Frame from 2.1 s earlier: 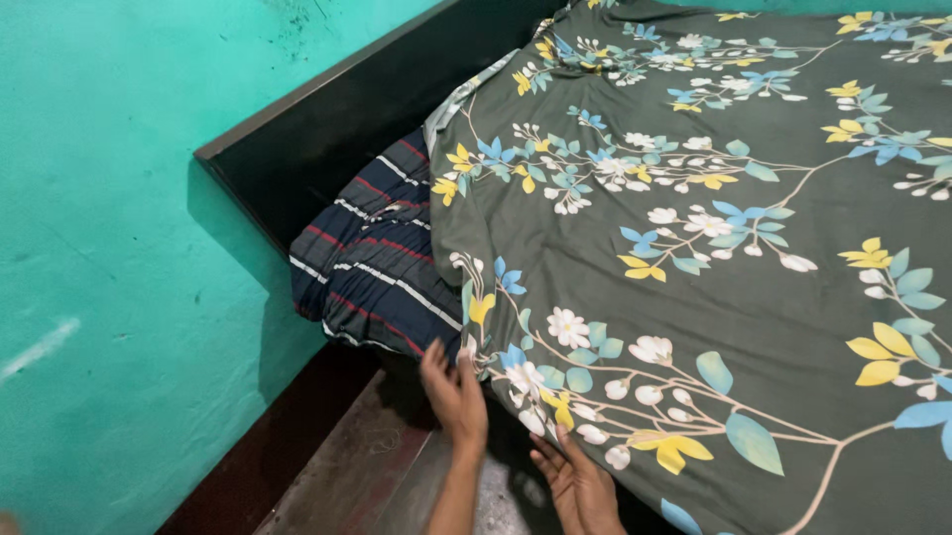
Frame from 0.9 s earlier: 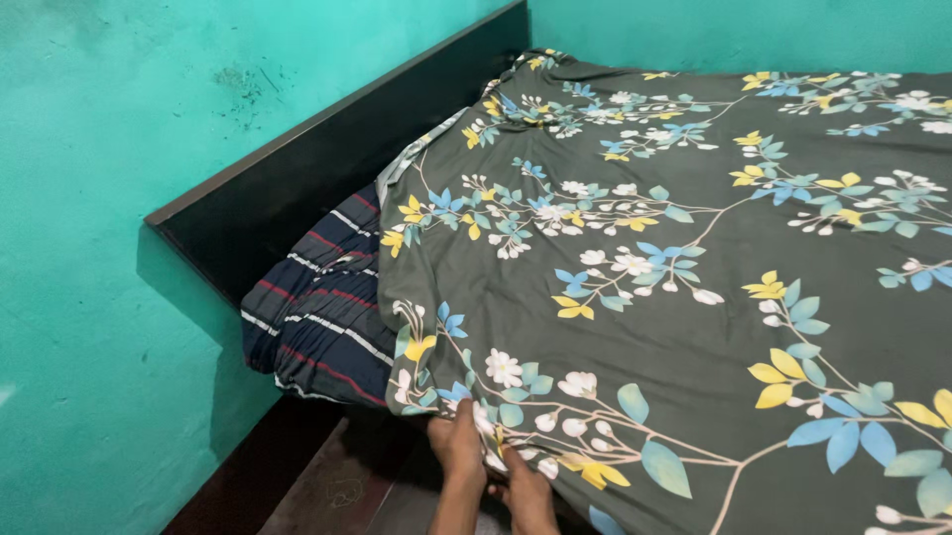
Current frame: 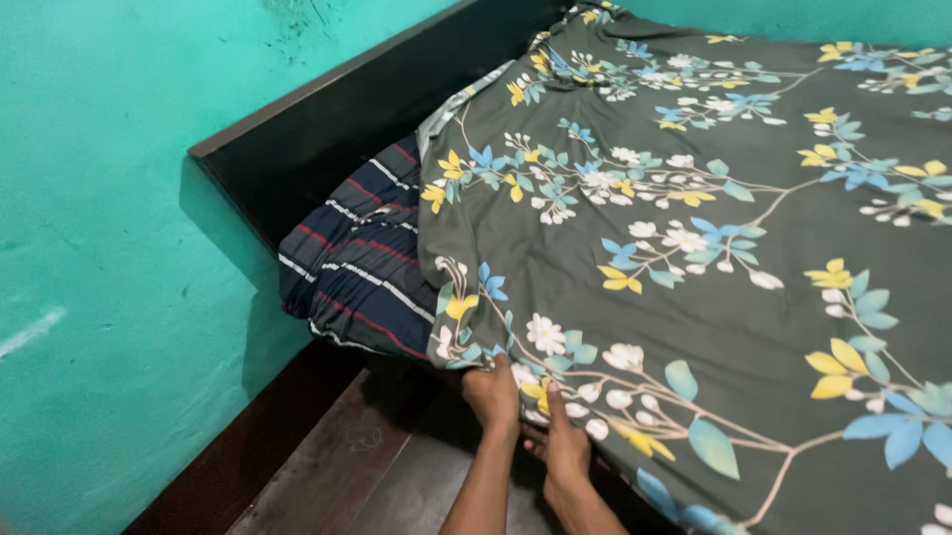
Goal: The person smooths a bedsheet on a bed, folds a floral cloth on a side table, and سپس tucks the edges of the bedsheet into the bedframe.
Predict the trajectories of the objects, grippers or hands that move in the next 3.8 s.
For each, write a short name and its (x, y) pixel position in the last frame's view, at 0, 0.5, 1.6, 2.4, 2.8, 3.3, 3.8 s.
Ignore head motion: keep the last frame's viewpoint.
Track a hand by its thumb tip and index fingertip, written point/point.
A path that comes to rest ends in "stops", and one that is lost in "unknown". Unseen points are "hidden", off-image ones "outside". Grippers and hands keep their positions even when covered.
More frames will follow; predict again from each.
grey-green floral bedsheet: (830, 275) (823, 288) (842, 290) (837, 302) (832, 299) (826, 303) (833, 292)
left hand: (500, 353)/(502, 371) (503, 357)/(504, 364) (486, 379)/(458, 377) (476, 363)/(475, 377) (486, 372)/(487, 366) (484, 394)/(487, 371) (526, 405)/(517, 374)
right hand: (555, 389)/(536, 404) (547, 394)/(535, 398) (547, 394)/(539, 398) (589, 391)/(516, 398) (509, 403)/(514, 392) (530, 379)/(526, 368) (592, 379)/(609, 347)

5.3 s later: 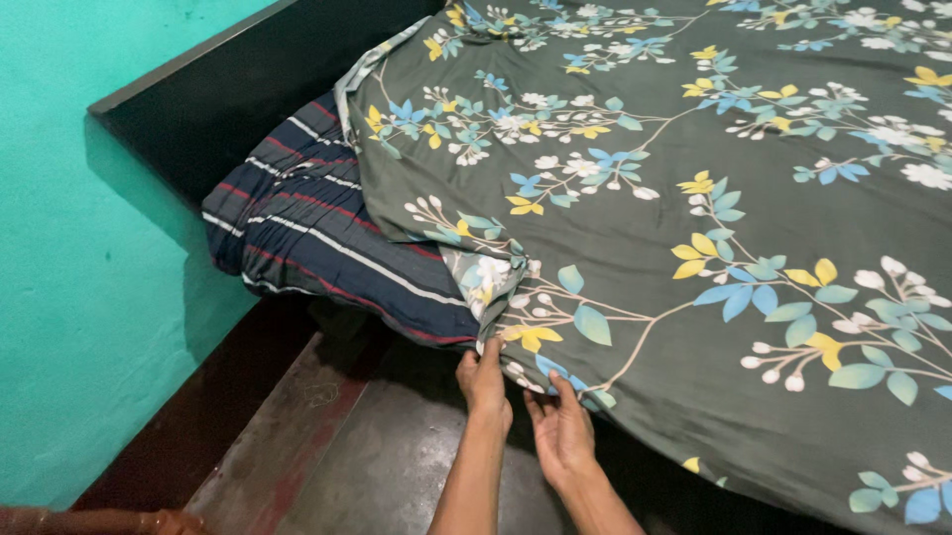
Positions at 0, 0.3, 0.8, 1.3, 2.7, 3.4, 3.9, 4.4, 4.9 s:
grey-green floral bedsheet: (698, 183) (697, 184) (688, 182) (684, 179) (702, 186) (695, 184) (697, 174) (677, 161) (665, 154)
left hand: (497, 339)/(499, 342) (501, 343)/(501, 351) (488, 339)/(479, 356) (493, 346)/(434, 336) (511, 330)/(505, 308) (522, 340)/(503, 312) (597, 364)/(604, 412) (600, 383)/(608, 424) (591, 376)/(602, 398)
right hand: (554, 377)/(554, 372) (545, 373)/(543, 369) (563, 372)/(524, 373) (530, 380)/(525, 381) (612, 282)/(605, 279) (542, 374)/(549, 353) (638, 353)/(647, 351) (616, 369)/(638, 348) (617, 355)/(633, 344)

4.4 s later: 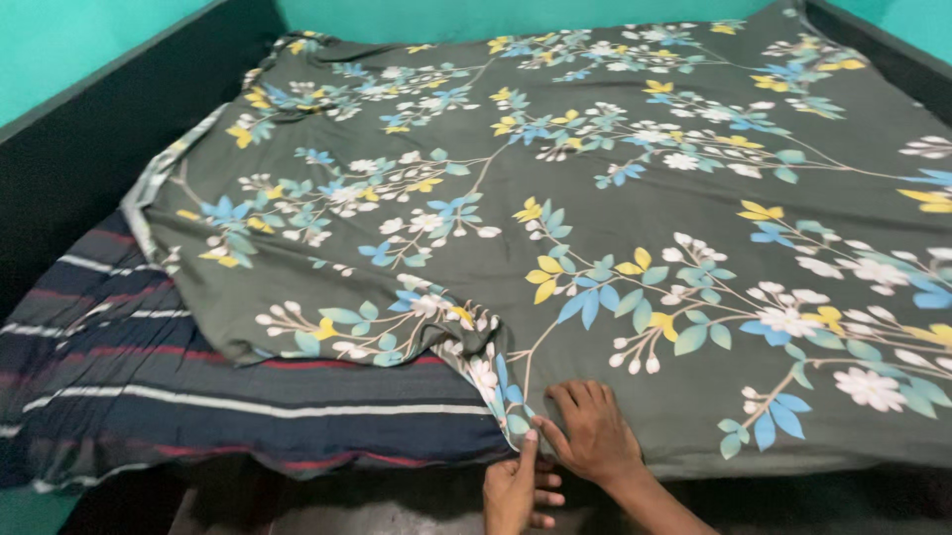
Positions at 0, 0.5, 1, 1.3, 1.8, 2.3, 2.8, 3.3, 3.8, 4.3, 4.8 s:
left hand: (531, 434)/(551, 470) (521, 432)/(537, 448) (514, 420)/(523, 427) (502, 427)/(514, 421) (511, 421)/(518, 418) (501, 420)/(519, 414) (533, 424)/(534, 422) (523, 447)/(538, 474) (537, 454)/(518, 473) (532, 432)/(500, 389) (519, 403)/(507, 398)
right hand: (539, 421)/(552, 393) (535, 410)/(546, 391) (575, 453)/(580, 466) (590, 459)/(571, 473) (584, 440)/(588, 449) (596, 440)/(574, 432) (580, 424)/(566, 423) (582, 438)/(573, 467) (578, 446)/(575, 479) (597, 450)/(582, 455) (555, 462)/(543, 476)

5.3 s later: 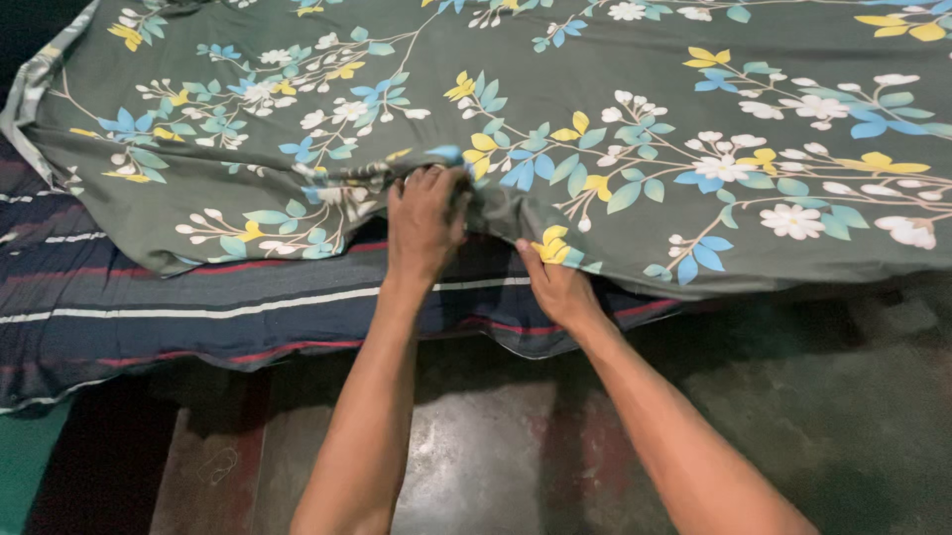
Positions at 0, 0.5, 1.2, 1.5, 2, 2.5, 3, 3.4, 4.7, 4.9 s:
grey-green floral bedsheet: (461, 86) (452, 101) (464, 111) (483, 109) (501, 113) (513, 107) (499, 112) (490, 123) (499, 138) (498, 136)
left hand: (470, 198)/(464, 174) (490, 269)/(468, 226) (483, 279)/(459, 249) (507, 284)/(482, 257) (715, 336)/(738, 367) (717, 325)/(727, 333) (700, 329)/(702, 338) (703, 333)/(702, 341) (697, 346)/(707, 358) (689, 345)/(704, 353)
right hand: (520, 248)/(520, 246) (505, 305)/(525, 265) (695, 343)/(691, 344) (736, 315)/(744, 305) (735, 316)/(738, 309) (749, 308)/(755, 307) (728, 312)/(727, 323) (732, 320)/(726, 329) (785, 329)/(756, 318) (798, 325)/(764, 314)

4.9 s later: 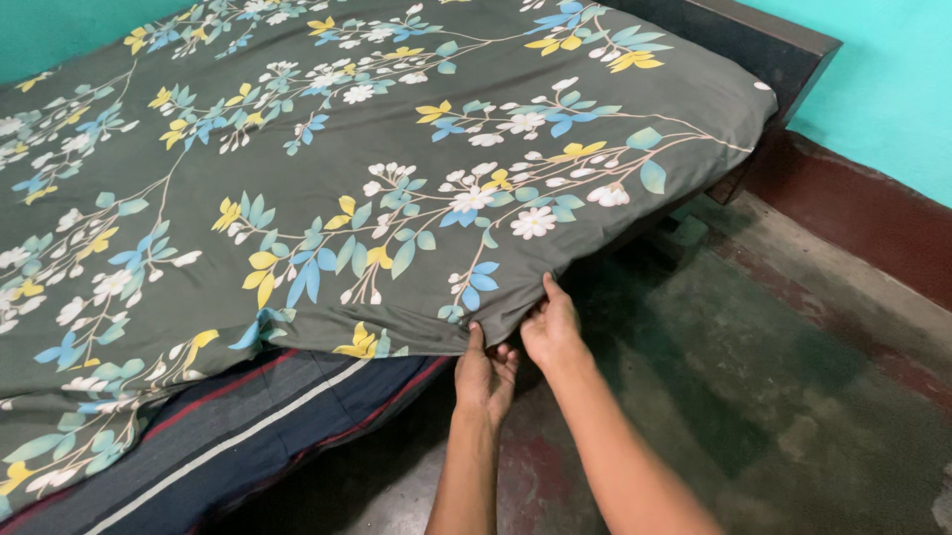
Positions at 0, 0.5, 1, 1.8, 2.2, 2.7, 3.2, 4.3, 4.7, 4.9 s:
grey-green floral bedsheet: (228, 214) (225, 208) (227, 226) (225, 231) (234, 211) (220, 202) (206, 197) (213, 195) (197, 210) (197, 212)
left hand: (473, 325)/(489, 325) (471, 317)/(487, 320) (433, 287)/(407, 300) (428, 277)/(407, 256) (467, 293)/(446, 264) (438, 302)/(422, 284) (415, 309)/(399, 292) (551, 292)/(562, 287) (524, 271)/(532, 272) (514, 271)/(522, 272)
right hand: (549, 275)/(530, 273) (549, 274)/(526, 272) (546, 270)/(520, 270) (521, 274)/(513, 272) (582, 263)/(581, 278) (595, 239)/(593, 246) (578, 253)/(581, 251) (600, 247)/(602, 242) (578, 233)/(578, 228) (575, 231)/(575, 229)

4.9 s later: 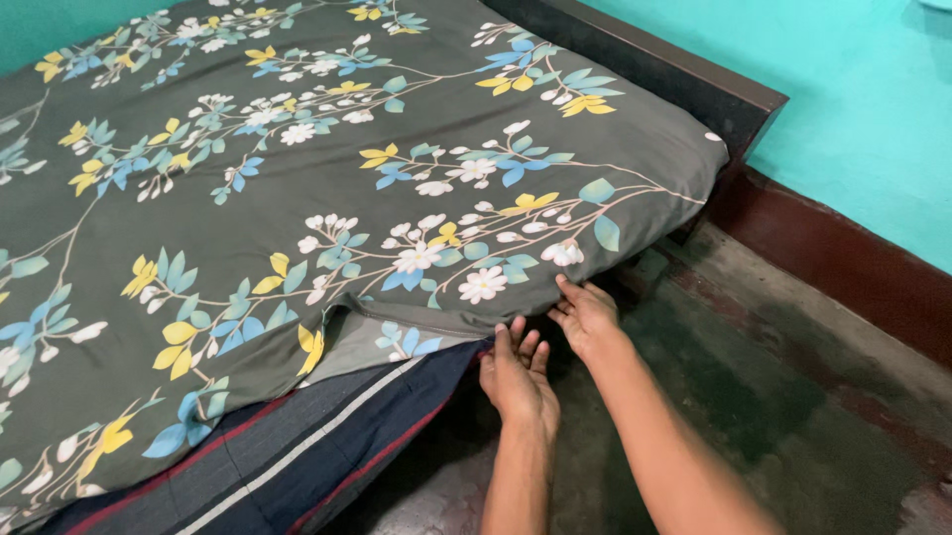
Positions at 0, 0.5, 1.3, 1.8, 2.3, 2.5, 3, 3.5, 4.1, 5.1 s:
grey-green floral bedsheet: (141, 276) (149, 276) (158, 272) (163, 274) (183, 272) (188, 274) (166, 286) (184, 267) (140, 308) (135, 312)
left hand: (499, 329)/(508, 329) (502, 318)/(506, 320) (513, 314)/(539, 319) (535, 317)/(551, 327) (518, 310)/(489, 276) (498, 306)/(471, 277) (476, 250)/(448, 216) (521, 275)/(508, 251) (538, 301)/(523, 284) (547, 306)/(544, 285)
right hand: (561, 278)/(561, 273) (567, 279)/(567, 277) (565, 287)/(568, 281) (587, 275)/(570, 278) (582, 272)/(554, 269) (572, 272)/(549, 269) (556, 274)/(530, 277) (607, 261)/(542, 269) (534, 281)/(523, 309) (559, 242)/(552, 243)

